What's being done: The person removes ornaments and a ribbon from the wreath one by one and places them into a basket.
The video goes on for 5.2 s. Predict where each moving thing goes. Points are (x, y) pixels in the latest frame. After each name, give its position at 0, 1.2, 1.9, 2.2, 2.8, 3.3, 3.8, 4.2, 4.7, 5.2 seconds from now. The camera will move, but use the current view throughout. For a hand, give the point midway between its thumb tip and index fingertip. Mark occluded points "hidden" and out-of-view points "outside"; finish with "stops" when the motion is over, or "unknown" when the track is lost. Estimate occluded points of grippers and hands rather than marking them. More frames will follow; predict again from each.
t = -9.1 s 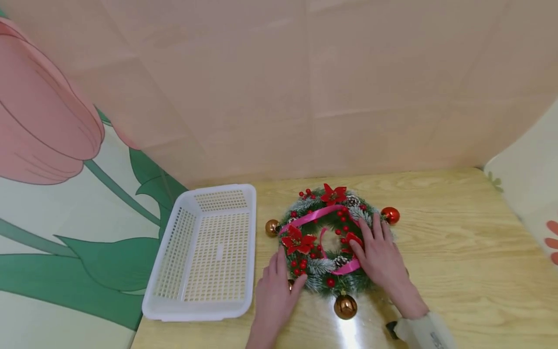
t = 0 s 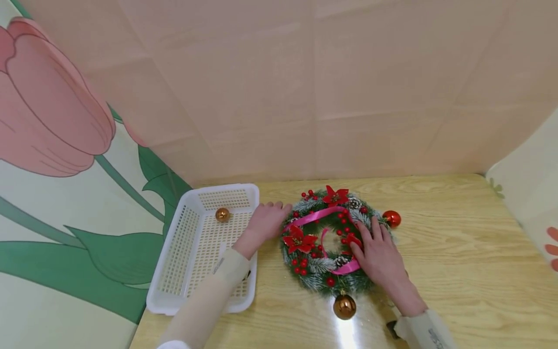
left hand: (297, 217) (277, 214) (237, 217) (242, 219) (249, 223) (251, 224) (251, 224) (253, 207) (296, 229) (345, 290)

